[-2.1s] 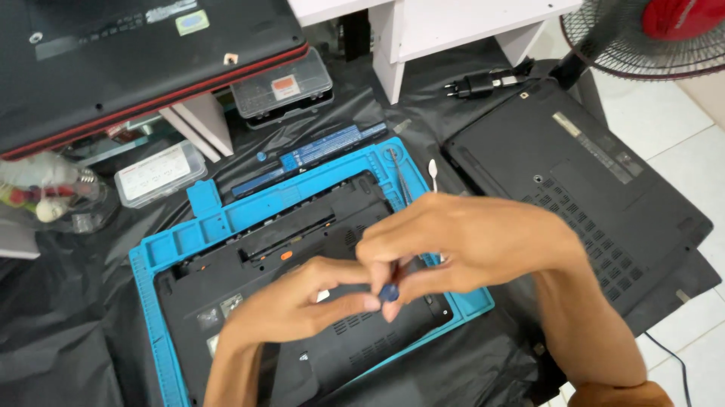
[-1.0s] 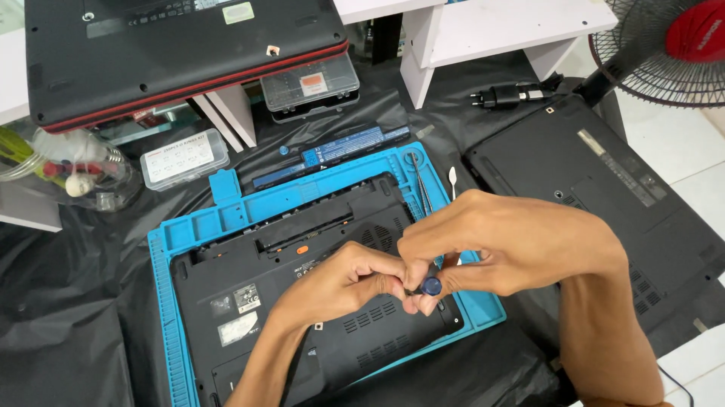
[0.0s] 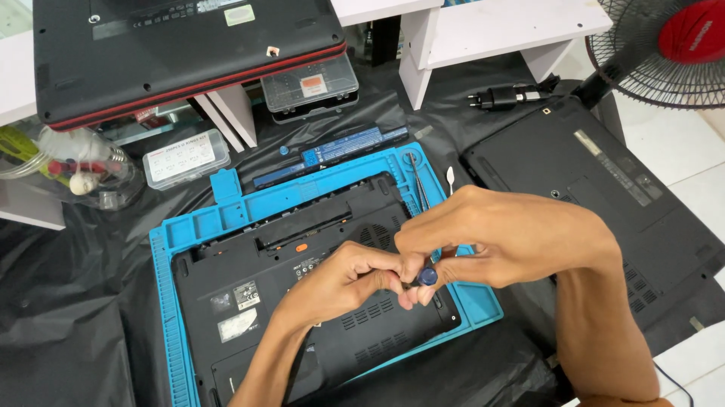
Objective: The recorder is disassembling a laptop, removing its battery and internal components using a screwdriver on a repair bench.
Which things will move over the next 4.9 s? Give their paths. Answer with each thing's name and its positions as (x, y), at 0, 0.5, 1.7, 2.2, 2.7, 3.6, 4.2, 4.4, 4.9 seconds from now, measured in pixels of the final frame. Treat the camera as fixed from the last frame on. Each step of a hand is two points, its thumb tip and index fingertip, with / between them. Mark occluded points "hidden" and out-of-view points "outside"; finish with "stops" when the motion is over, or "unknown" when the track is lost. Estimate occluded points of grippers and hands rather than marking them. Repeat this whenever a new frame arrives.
black screwdriver with blue cap: (424, 278) (424, 287) (418, 284) (402, 284) (406, 287) (368, 296) (381, 149) (418, 163) (442, 162)
left hand: (391, 285)/(416, 288) (389, 284)/(409, 290) (387, 290)/(406, 288) (401, 300)/(413, 264) (408, 304)/(418, 279) (382, 301)/(379, 283) (283, 233)/(277, 234) (235, 204)/(222, 210) (260, 201)/(246, 198)
right hand: (435, 287)/(418, 278) (425, 306)/(413, 288) (422, 302)/(411, 290) (421, 293)/(383, 295) (437, 311)/(399, 303) (425, 275)/(395, 272) (425, 136)/(417, 102) (418, 146)/(417, 106) (434, 148)/(434, 115)

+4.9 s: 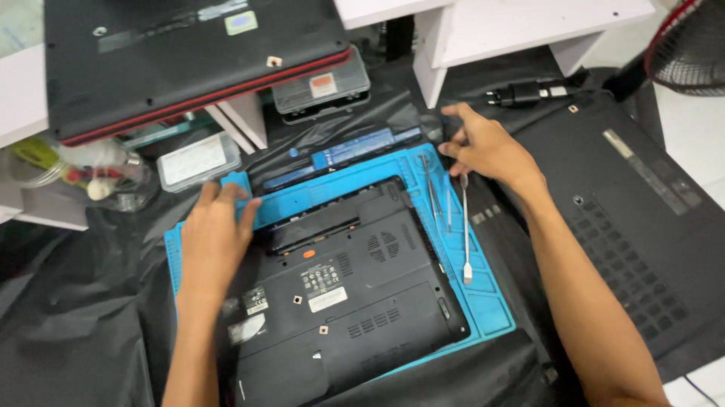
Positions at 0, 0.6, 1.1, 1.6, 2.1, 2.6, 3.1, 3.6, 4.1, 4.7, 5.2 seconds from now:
metal spudger: (466, 226) (457, 219) (408, 226) (281, 227) (284, 283) (297, 278) (313, 262) (319, 265) (453, 213) (482, 228) (482, 228)
black laptop access cover panel: (346, 349) (346, 349) (346, 349) (346, 349) (346, 349) (346, 349) (345, 353) (347, 356) (339, 357) (343, 324) (375, 263)
left hand: (263, 205)/(250, 201) (338, 247)/(323, 243) (300, 304)/(292, 299) (309, 311)/(296, 300) (318, 319)/(306, 304) (321, 341)/(318, 311) (334, 341)/(329, 320) (334, 339)/(328, 332) (345, 328)/(321, 331) (339, 294)/(320, 291) (375, 210)/(365, 216)
right hand: (441, 148)/(443, 114) (452, 176)/(444, 156) (413, 168)/(397, 161) (339, 252)/(334, 233) (318, 291)/(319, 280) (319, 288)/(323, 272) (324, 271)/(320, 247) (321, 272)/(321, 257) (427, 190)/(428, 185) (442, 176)/(456, 183) (379, 223)/(350, 232)

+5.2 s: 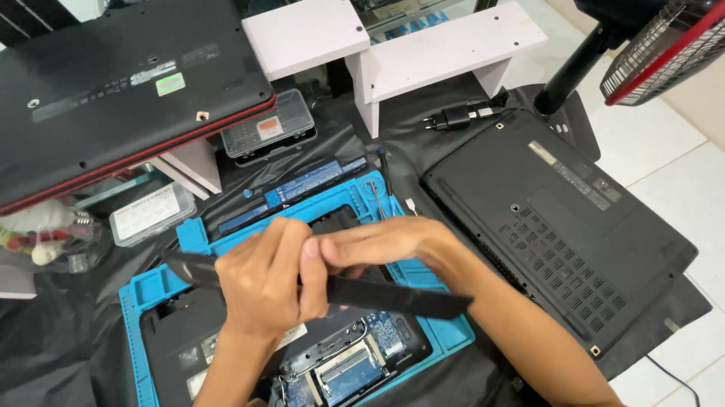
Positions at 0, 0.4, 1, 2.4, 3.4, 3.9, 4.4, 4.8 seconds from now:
black screwdriver with blue cap: (389, 187) (389, 187) (389, 187) (389, 187) (376, 176) (376, 179) (410, 153) (410, 155)
black laptop access cover panel: (323, 287) (395, 233) (453, 176) (477, 173) stops
dark metal tweezers: (377, 201) (377, 201) (377, 201) (377, 201) (383, 220) (385, 220) (427, 199) (429, 201)
left hand: (314, 237)/(306, 243) (357, 226)/(349, 205) (355, 222)/(345, 191) stops
right hand: (329, 247)/(307, 257) (391, 268)/(352, 200) (432, 204)/(440, 126) (383, 186)/(392, 163) (375, 200)/(393, 195) (374, 204)/(389, 196) (418, 180)/(431, 174) (418, 181)/(432, 174)

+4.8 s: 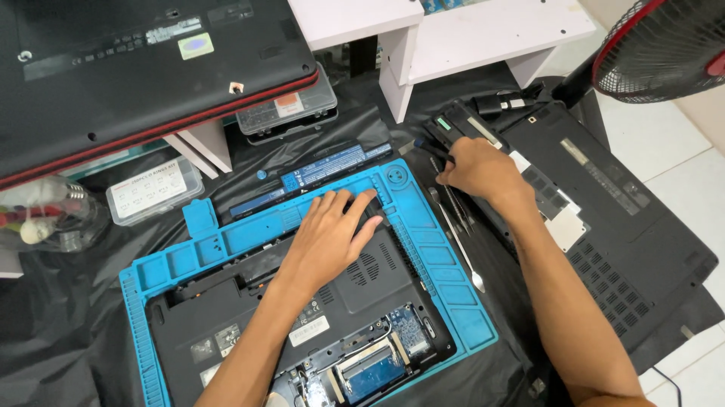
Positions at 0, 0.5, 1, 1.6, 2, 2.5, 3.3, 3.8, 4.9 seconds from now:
black laptop with orange sticker: (298, 319) (298, 319) (298, 319) (299, 314) (300, 321) (297, 380) (206, 340) (276, 309) (332, 334)
black screwdriver with blue cap: (442, 155) (428, 151) (430, 153) (426, 157) (417, 169) (406, 183) outside hidden (229, 282)
left hand: (378, 222)/(371, 195) (375, 222)/(370, 194) (375, 222)/(370, 195) (326, 215)/(310, 204) (299, 226)/(287, 224) (293, 249)/(281, 249) (83, 388)/(111, 386) (204, 385)/(227, 377) outside
right hand: (442, 181)/(457, 174) (422, 158)/(435, 160) (424, 159)/(435, 162) (421, 164)/(432, 170) (409, 170)/(422, 171) (403, 173)/(418, 189) (384, 322)/(411, 285) (389, 237)/(405, 230) (307, 243)/(307, 233)

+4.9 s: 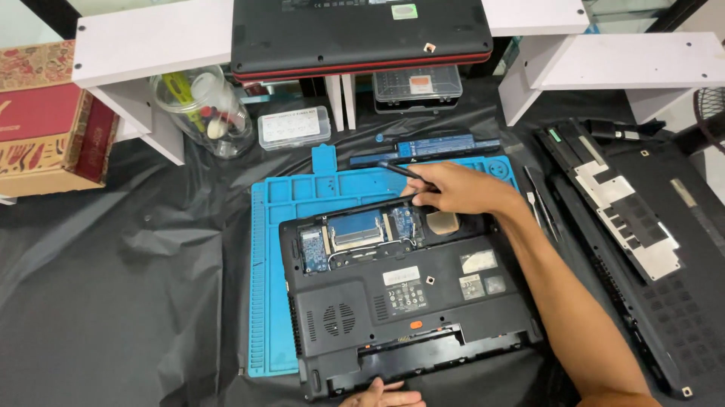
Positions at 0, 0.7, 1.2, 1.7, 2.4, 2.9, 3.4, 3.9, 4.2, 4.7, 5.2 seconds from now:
black screwdriver with blue cap: (415, 176) (476, 177) (515, 178) (486, 169) stops
dark metal tweezers: (542, 206) (542, 206) (542, 206) (541, 213) (513, 144) (444, 192) (443, 225) (431, 225) (428, 227) (438, 227) (438, 228)
thin white antenna wire: (357, 251) (357, 251) (357, 251) (357, 251) (357, 251) (357, 251) (411, 233) (406, 237) (406, 236) (409, 234) (402, 233)
right hand: (416, 202)/(417, 193) (443, 150)/(450, 169) (492, 160)/(501, 155) (527, 185)/(542, 191) (526, 128)/(524, 126) (445, 201)/(439, 183) (452, 220)/(450, 221) (441, 221)/(438, 217) (437, 225)/(433, 219) (445, 225)/(440, 216) (445, 228)/(438, 219)

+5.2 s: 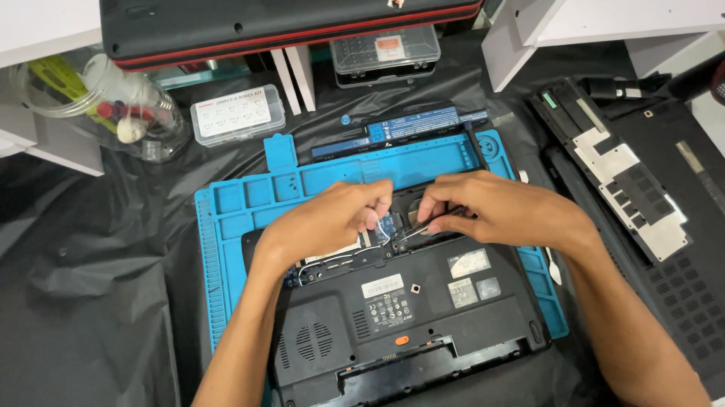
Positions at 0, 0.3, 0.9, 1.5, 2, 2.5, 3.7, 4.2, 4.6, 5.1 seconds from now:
dark metal tweezers: (424, 228) (415, 233) (412, 234) (390, 236) (390, 237) (380, 243) (346, 252) (334, 270) (343, 236) (327, 251)
thin white antenna wire: (383, 235) (378, 236) (380, 242) (355, 252) (336, 247) (336, 245) (288, 248) (285, 249) (269, 233) (251, 243)
left hand: (367, 222)/(373, 212) (369, 224)/(366, 219) (370, 236)/(378, 227) (360, 246)/(357, 240) (319, 246)/(319, 241) (318, 244)/(319, 240) (252, 240)/(254, 232) (256, 239)/(256, 232) (221, 231)/(225, 228) (208, 238)/(213, 234)
right hand: (432, 232)/(424, 220) (422, 238)/(411, 222) (419, 236)/(413, 227) (395, 240)/(391, 230) (392, 243)/(386, 228) (385, 247)/(382, 236) (358, 252)/(352, 239) (344, 263)/(341, 258) (351, 236)/(345, 225) (335, 258)/(326, 242)

